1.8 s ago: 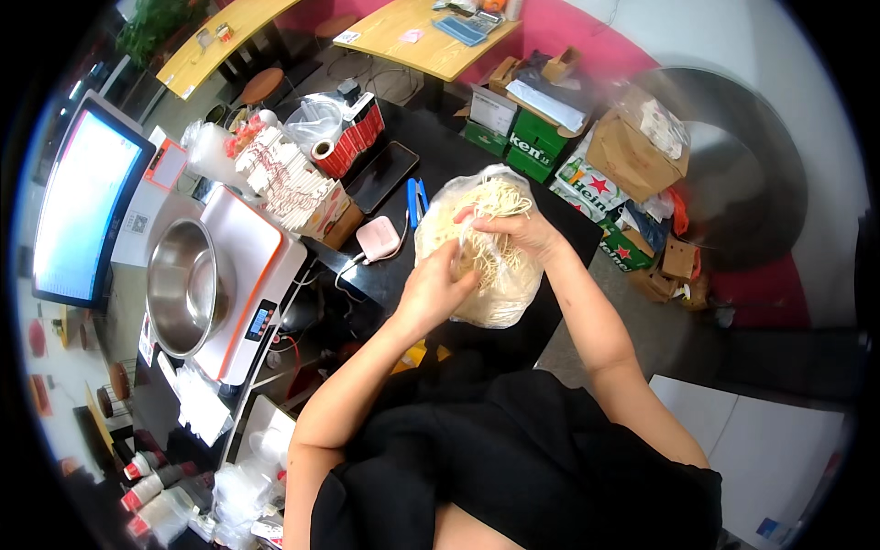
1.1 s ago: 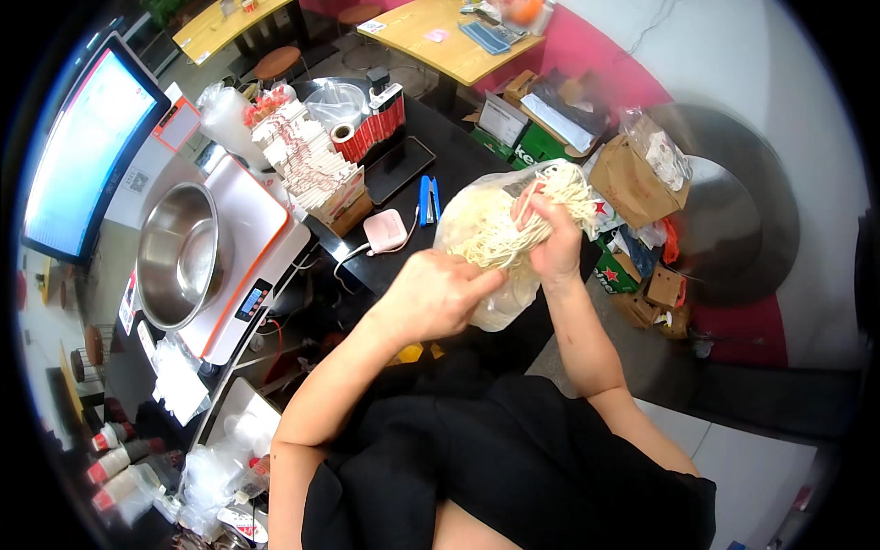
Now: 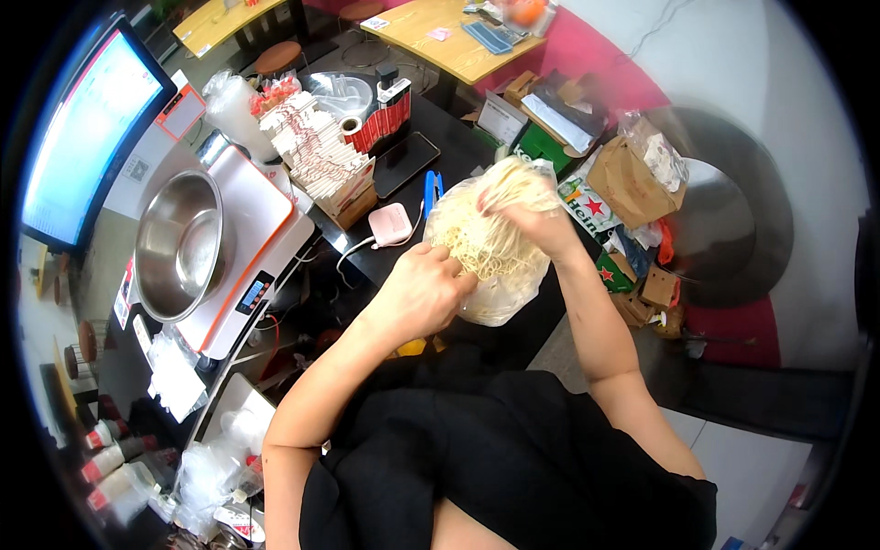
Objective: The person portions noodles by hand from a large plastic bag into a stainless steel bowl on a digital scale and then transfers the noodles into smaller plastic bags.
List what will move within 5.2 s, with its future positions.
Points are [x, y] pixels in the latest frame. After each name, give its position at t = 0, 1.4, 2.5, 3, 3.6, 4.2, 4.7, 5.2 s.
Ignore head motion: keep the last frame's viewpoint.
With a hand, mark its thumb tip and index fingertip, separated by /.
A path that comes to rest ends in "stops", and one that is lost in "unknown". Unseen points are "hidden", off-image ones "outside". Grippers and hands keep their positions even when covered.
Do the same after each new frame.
large bunch of pale noodles: [512, 199] [546, 184] [504, 223] [544, 188] [516, 210] [555, 183] [566, 149] [597, 84]
left hand: [452, 295]/[467, 284] [456, 291]/[466, 283] [458, 295]/[463, 285] [459, 292]/[464, 283] [459, 295]/[465, 288] [456, 291]/[460, 282] [460, 314]/[474, 283] [539, 213]/[502, 83]
right hand: [498, 204]/[490, 196] [560, 193]/[544, 164] [533, 207]/[512, 190] [605, 168]/[581, 145] [556, 195]/[529, 180] [604, 145]/[574, 135] [623, 106]/[581, 86] [678, 11]/outside

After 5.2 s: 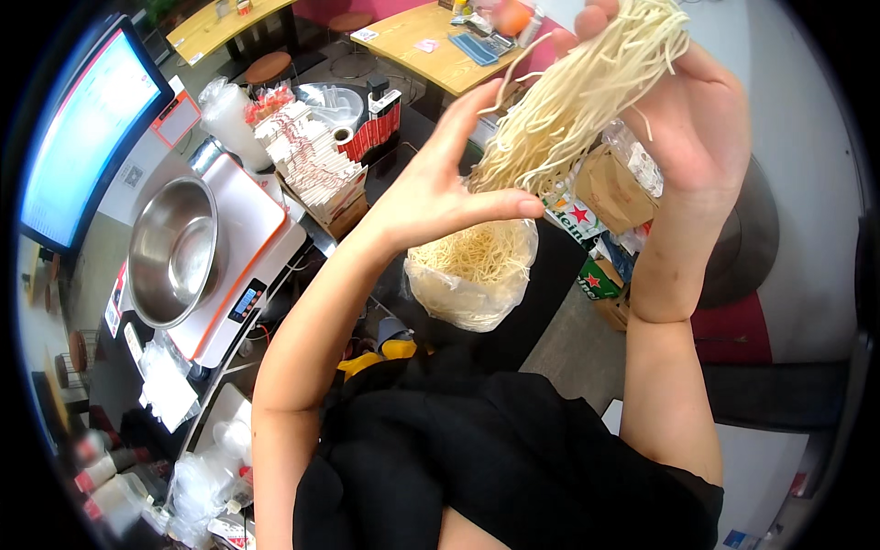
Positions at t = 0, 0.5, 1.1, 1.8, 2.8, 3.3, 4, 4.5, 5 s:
large bunch of pale noodles: [584, 94] [527, 174] [500, 206] [598, 148] [530, 196] [560, 135] [651, 71] [216, 13] [158, 204]
left hand: [530, 215]/[495, 93] [472, 218]/[471, 207] [489, 228]/[486, 195] [512, 228]/[516, 230] [504, 153]/[504, 156] [528, 230]/[532, 225] [591, 94]/[602, 119] unknown
right hand: [660, 24]/outside [579, 105]/[555, 102] [494, 224]/[491, 196] [662, 90]/[617, 63] [549, 160]/[511, 154] [597, 78]/[558, 68] [696, 27]/[668, 5] unknown

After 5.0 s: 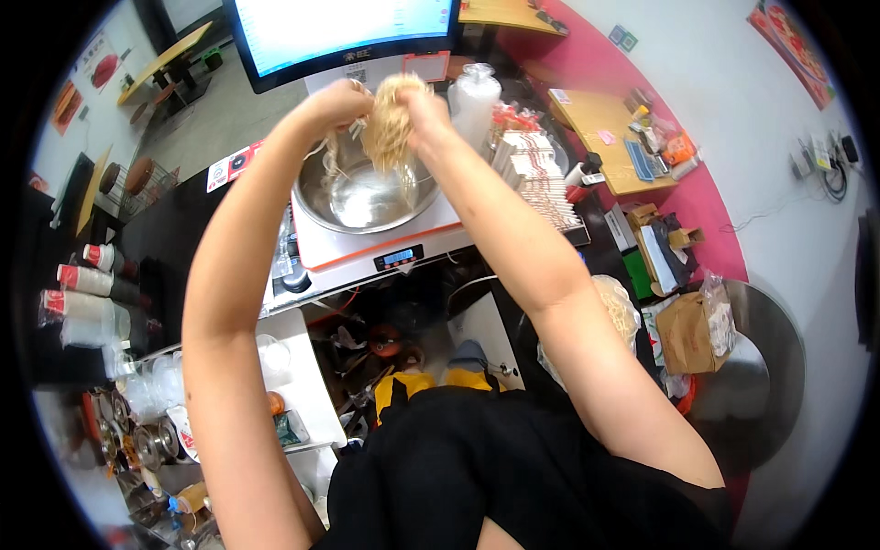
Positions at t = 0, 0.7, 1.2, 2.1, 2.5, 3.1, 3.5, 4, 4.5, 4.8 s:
large bunch of pale noodles: [388, 124] [364, 179] stops
small bunch of pale noodles: hidden hidden hidden hidden [633, 336] [721, 299] [729, 261] [663, 238] [391, 64] hidden
left hand: [372, 107]/[372, 108] [279, 184]/[285, 157] [284, 182]/[278, 185] [401, 278]/[407, 265] [450, 311]/[457, 298] [671, 331]/[689, 282] [675, 324]/[662, 336] [729, 137]/[732, 149] [410, 73]/[411, 85] [308, 195]/[304, 188]
right hand: [394, 92]/[390, 84] [445, 161]/[458, 141] [461, 182]/[464, 183] [604, 338]/[606, 323] [649, 329]/[646, 324] [761, 282]/[755, 269] [790, 241]/[784, 224] [799, 131]/[795, 116] [450, 19]/[440, 19] [427, 162]/[423, 148]

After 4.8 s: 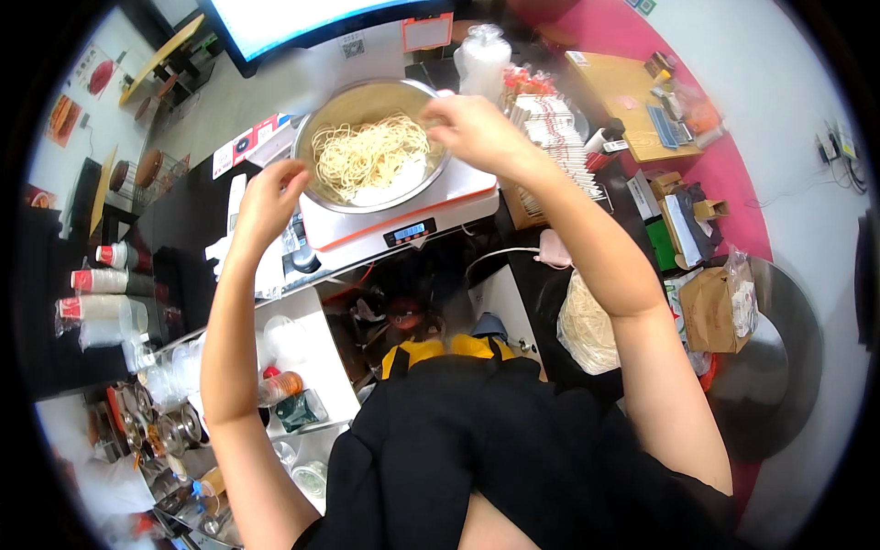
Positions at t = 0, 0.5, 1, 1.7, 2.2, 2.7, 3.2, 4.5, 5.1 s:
few pale noodle strands: hidden hidden hidden [579, 258] [679, 295] [701, 276] [735, 225] hidden hidden
left hand: [305, 176]/[302, 168] [278, 299]/[282, 296] [306, 302]/[310, 296] [515, 311]/[517, 303] [601, 334]/[638, 310] [630, 321]/[629, 291] [653, 314]/[638, 315] [283, 229]/[290, 221] [323, 319]/[328, 312]
right hand: [431, 132]/[425, 117] [498, 169]/[491, 162] [648, 226]/[648, 210] [585, 266]/[590, 262] [684, 299]/[675, 304] [729, 271]/[714, 277] [794, 245]/[772, 246] [446, 188]/[453, 178] [395, 137]/[399, 142]

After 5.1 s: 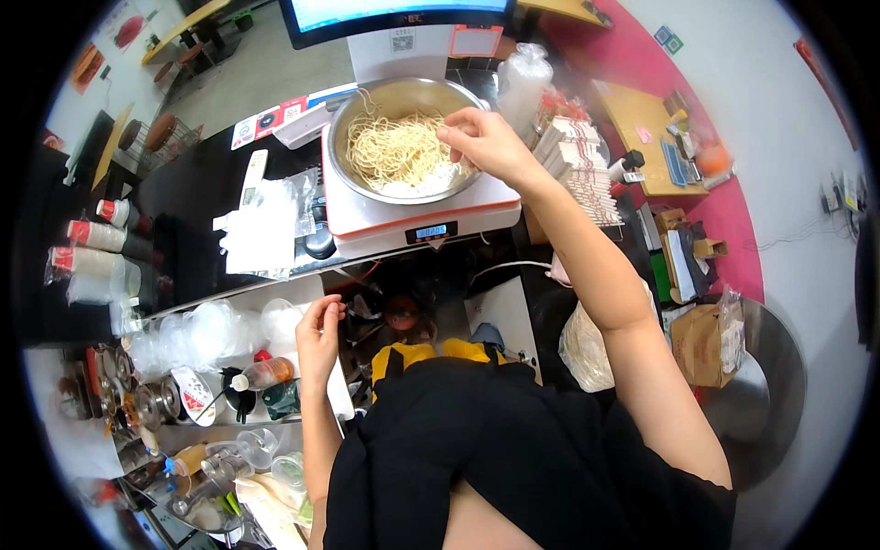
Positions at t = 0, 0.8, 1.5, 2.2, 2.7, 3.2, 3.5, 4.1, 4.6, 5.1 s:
few pale noodle strands: hidden [385, 103] [659, 170] [750, 335] hidden hidden hidden hidden hidden hidden
small clear plastic bag: hidden hidden hidden hidden [273, 221] [260, 223] [266, 187] [365, 252] [390, 184] [409, 137]
left hand: [335, 305]/[340, 299] [338, 320]/[343, 314] [419, 308]/[420, 300] [445, 334]/[445, 323] [350, 286]/[348, 282] [246, 214]/[243, 212] [277, 214]/[273, 209] [306, 264]/[324, 283] [292, 253]/[311, 245] [381, 134]/[373, 138]
right hand: [442, 135]/[444, 142] [381, 92]/[384, 94] [842, 212]/[828, 159] [821, 352]/[814, 339] [617, 305]/[622, 288] [408, 290]/[410, 282] [307, 215]/[310, 178] [453, 198]/[440, 210] [473, 161]/[490, 200] [435, 155]/[439, 137]

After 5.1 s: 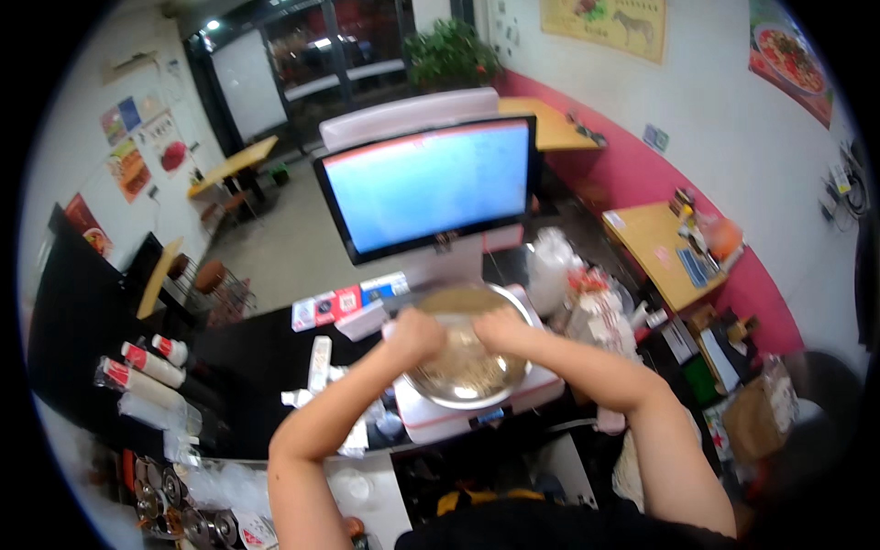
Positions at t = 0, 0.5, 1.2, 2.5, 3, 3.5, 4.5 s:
large bunch of pale noodles: [462, 364] [456, 366] [462, 369] [460, 351] [447, 345] [449, 336] [466, 332]
left hand: [436, 341]/[429, 344] [440, 360]/[446, 329] [447, 372]/[447, 352] [454, 336]/[451, 342] [435, 344]/[431, 342] [420, 319]/[415, 318] [439, 324]/[435, 318]
right hand: [483, 353]/[484, 336] [471, 363]/[463, 326] [468, 366]/[465, 334] [457, 331]/[458, 336] [455, 328]/[459, 336] [473, 307]/[470, 318] [454, 377]/[453, 373]

